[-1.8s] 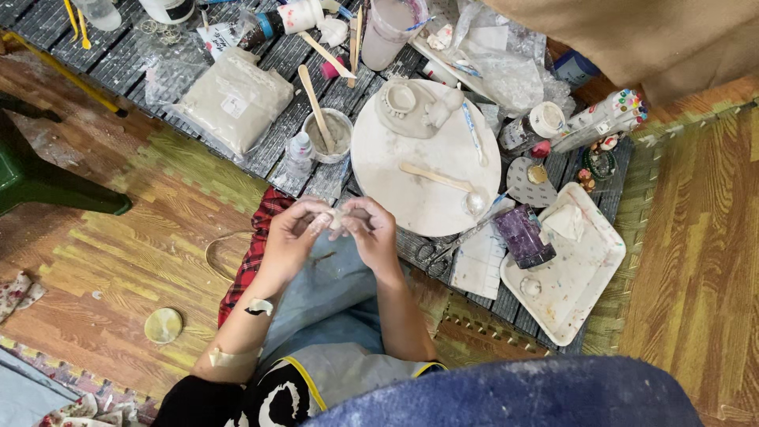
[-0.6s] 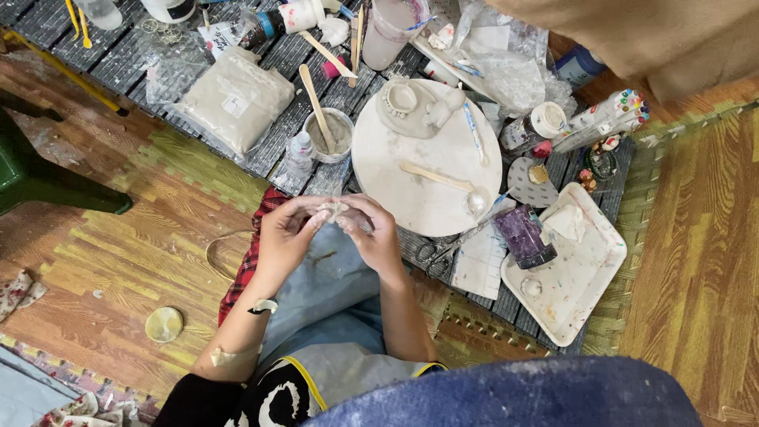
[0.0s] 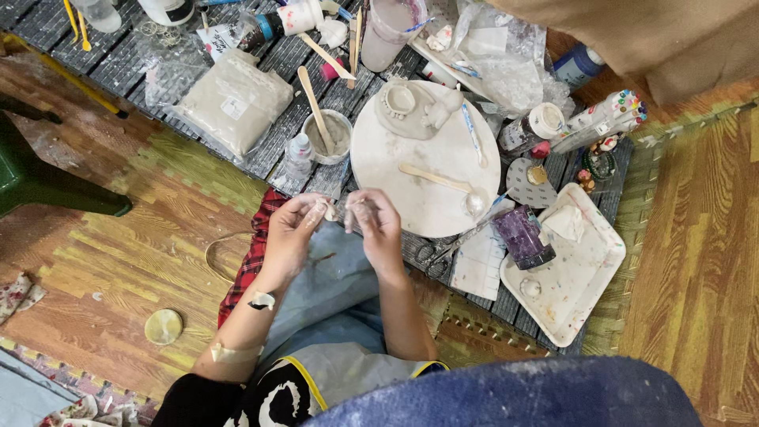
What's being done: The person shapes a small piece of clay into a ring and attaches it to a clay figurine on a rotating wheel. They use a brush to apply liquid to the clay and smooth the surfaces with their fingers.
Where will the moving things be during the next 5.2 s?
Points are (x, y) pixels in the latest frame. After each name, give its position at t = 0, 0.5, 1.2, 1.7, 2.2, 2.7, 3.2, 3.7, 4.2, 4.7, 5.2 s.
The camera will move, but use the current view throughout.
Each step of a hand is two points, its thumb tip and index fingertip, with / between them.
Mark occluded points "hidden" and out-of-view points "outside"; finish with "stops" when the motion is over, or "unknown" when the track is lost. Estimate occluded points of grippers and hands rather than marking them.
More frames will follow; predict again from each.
small piece of gray clay: (330, 211) (350, 206) hidden hidden hidden (374, 216) (360, 210) (358, 219) (358, 221) (370, 213) (364, 213)
clay figurine with small pot on a base: (414, 109) (406, 116) (392, 147) (397, 164) (423, 192) (453, 198) (453, 198) (468, 194) (467, 193) (477, 195) (491, 173)
left hand: (322, 207)/(327, 197) (346, 204)/(357, 191) (412, 244)/(418, 223) (429, 268)/(438, 247) (388, 229)/(395, 215) (363, 222)/(363, 205) (355, 214)/(351, 196) (355, 221)/(356, 211) (358, 223)/(359, 210) (371, 218)/(374, 209) (366, 215)/(366, 208)
right hand: (356, 204)/(352, 196) (444, 194)/(434, 191) (442, 198)/(445, 179) (452, 211)/(459, 208) (431, 209)/(433, 203) (371, 217)/(378, 208) (430, 207)/(422, 200) (490, 142)/(493, 132) (485, 147)/(492, 136) (476, 133)/(478, 121) (415, 154)/(407, 137)

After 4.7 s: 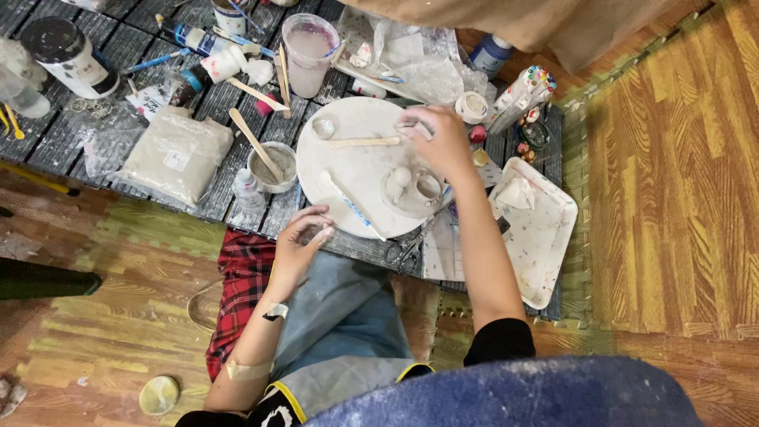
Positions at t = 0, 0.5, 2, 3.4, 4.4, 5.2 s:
small piece of gray clay: (328, 229) (324, 230) (321, 221) hidden hidden (292, 213)
clay figurine with small pot on a base: (414, 187) (422, 166) (412, 141) (389, 126) stops
left hand: (331, 234)/(331, 225) (326, 232)/(325, 225) (319, 231)/(318, 205) (294, 210)/(337, 201) (296, 265)/(301, 193) (263, 175)/(307, 155)
right hand: (406, 135)/(405, 124) (357, 165)/(345, 152) (329, 231)/(326, 211) (299, 219)/(305, 179) (303, 309)/(286, 234) (304, 226)/(309, 202)

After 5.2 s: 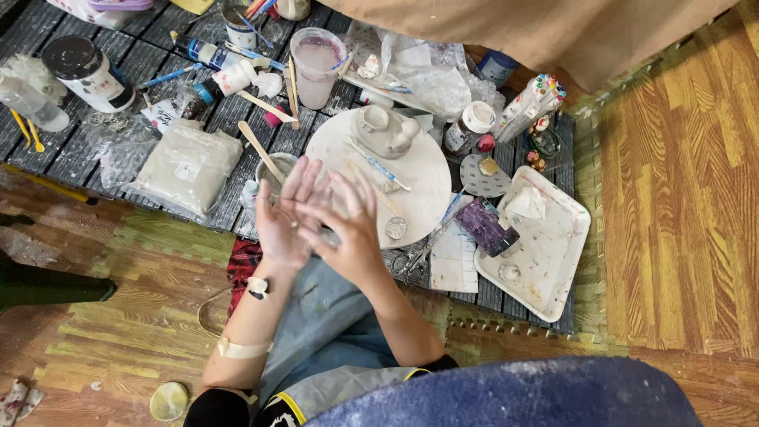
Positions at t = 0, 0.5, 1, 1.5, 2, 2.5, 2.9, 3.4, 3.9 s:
small piece of gray clay: (293, 221) (295, 222) (296, 224) hidden hidden hidden (308, 223) (390, 212) (453, 203)
clay figurine with small pot on a base: (385, 130) (385, 130) (385, 130) (385, 130) (385, 130) (385, 130) (385, 130) (385, 130) (413, 142)
left hand: (264, 184)/(308, 163) (315, 213)/(346, 203) (262, 185)/(309, 162) (270, 205)/(296, 159) (259, 238)/(319, 176) (253, 243)/(290, 180) (270, 189)/(323, 164) (311, 201)/(340, 190) (344, 246)/(347, 231)
right hand: (305, 234)/(309, 210) (342, 223)/(355, 218) (312, 232)/(305, 223) (265, 285)/(271, 197) (294, 333)/(299, 235) (274, 295)/(283, 200) (319, 255)/(317, 231) (377, 226)/(374, 218) (451, 208)/(455, 195)

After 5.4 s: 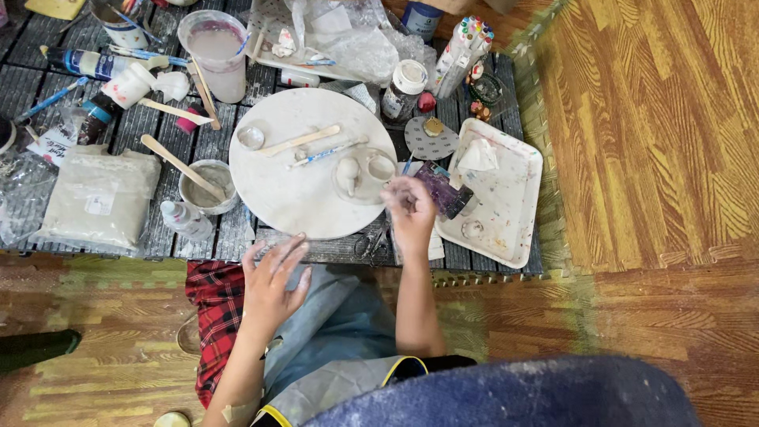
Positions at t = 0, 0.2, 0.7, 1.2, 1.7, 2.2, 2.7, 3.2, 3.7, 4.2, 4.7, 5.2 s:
small piece of gray clay: (387, 196) (376, 207) (349, 220) (321, 235) (292, 250) (353, 238) (371, 189) (305, 184) (289, 169) (285, 187) (265, 235) (267, 235)
clay figurine with small pot on a base: (364, 173) (364, 173) (364, 173) (364, 173) (364, 173) (364, 173) (316, 199) (272, 183) (260, 170) (257, 170) (261, 165) (261, 155)
left hand: (310, 269)/(306, 246) (301, 269)/(292, 244) (241, 212)/(282, 188) (242, 277)/(244, 201) (272, 221)/(311, 199) (270, 225)/(295, 205) (253, 233)/(256, 218) (281, 244)/(284, 229) (297, 248)/(298, 231) (282, 246)/(277, 227) (265, 242)/(263, 231) (266, 243)/(266, 235)
right hand: (384, 194)/(393, 184) (372, 208)/(380, 202) (289, 246)/(282, 220) (257, 298)/(240, 217) (301, 259)/(293, 244) (352, 238)/(357, 231) (371, 191)/(370, 185) (312, 185)/(306, 179) (291, 174)/(290, 168) (287, 186)/(291, 179) (268, 239)/(263, 223) (284, 69)/(282, 50)

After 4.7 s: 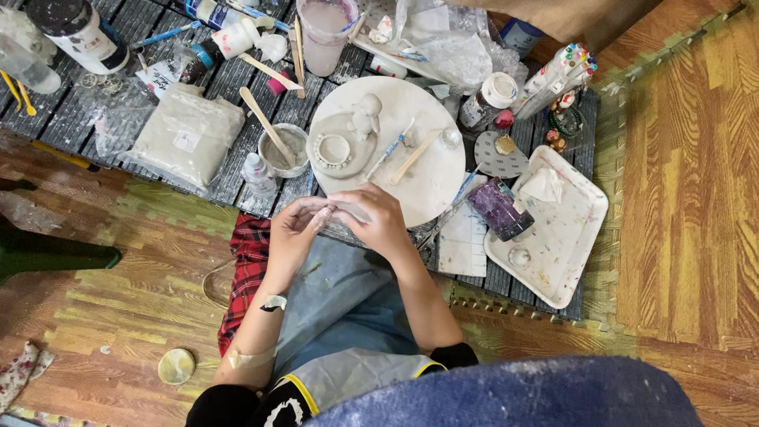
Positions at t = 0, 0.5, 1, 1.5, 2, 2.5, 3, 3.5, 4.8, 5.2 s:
clay figurine with small pot on a base: (346, 139) (348, 130) (356, 127) (369, 119) (362, 131) stops
thin blue paintbrush: (350, 25) (350, 25) outside (424, 82) (408, 116) (408, 119) (389, 144) (389, 144) (409, 140) (412, 142)
left hand: (326, 213)/(326, 201) (325, 214)/(326, 205) (331, 209)/(335, 199) (335, 199)/(335, 190) (336, 201)/(335, 190) (335, 205)/(335, 193) (338, 208)/(337, 197) (338, 209)/(338, 200) (364, 149)/(359, 130) (362, 161)/(360, 145)
right hand: (333, 211)/(335, 195) (387, 48)/(390, 29) outside (488, 63)/(470, 71) (454, 99)/(443, 107) (445, 119)/(437, 121) (413, 155)/(407, 151) (413, 158)/(406, 153) (453, 168)/(448, 160) (457, 173)/(452, 165)

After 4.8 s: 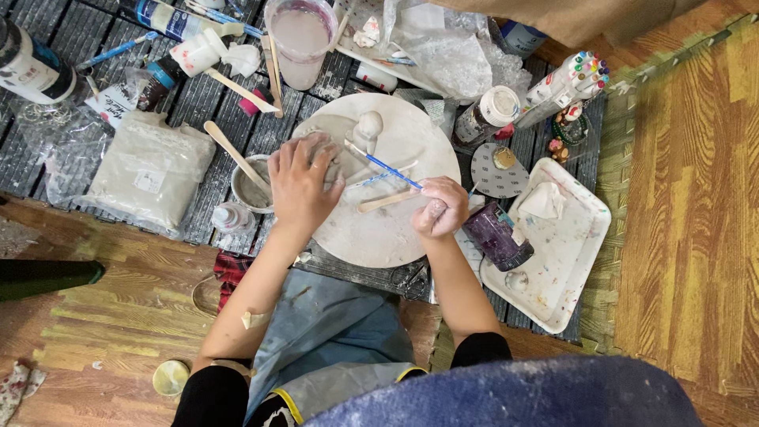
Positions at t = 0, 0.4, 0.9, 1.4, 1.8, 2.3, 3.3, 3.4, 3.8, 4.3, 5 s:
thin blue paintbrush: (387, 168) (391, 168) (390, 169) (390, 170) (388, 170) (389, 161) (351, 36) (333, 21) (335, 35) (335, 156) (333, 166)
left hand: (339, 172)/(331, 153) (338, 187)/(334, 170) (333, 177)/(332, 166) (337, 176)/(333, 154) (337, 170)/(326, 148) (333, 171)/(330, 152) (331, 209)/(317, 179) (331, 211)/(312, 181) (330, 208)/(281, 168) stops
right hand: (437, 200)/(432, 187) (442, 202)/(437, 191) (443, 202)/(437, 189) (441, 200)/(435, 189) (442, 201)/(435, 190) (443, 195)/(438, 183) (408, 40)/(402, 28) (372, 6)/(364, 1) (389, 11)/(376, 16) (367, 138)/(362, 139) (355, 160)/(354, 160)

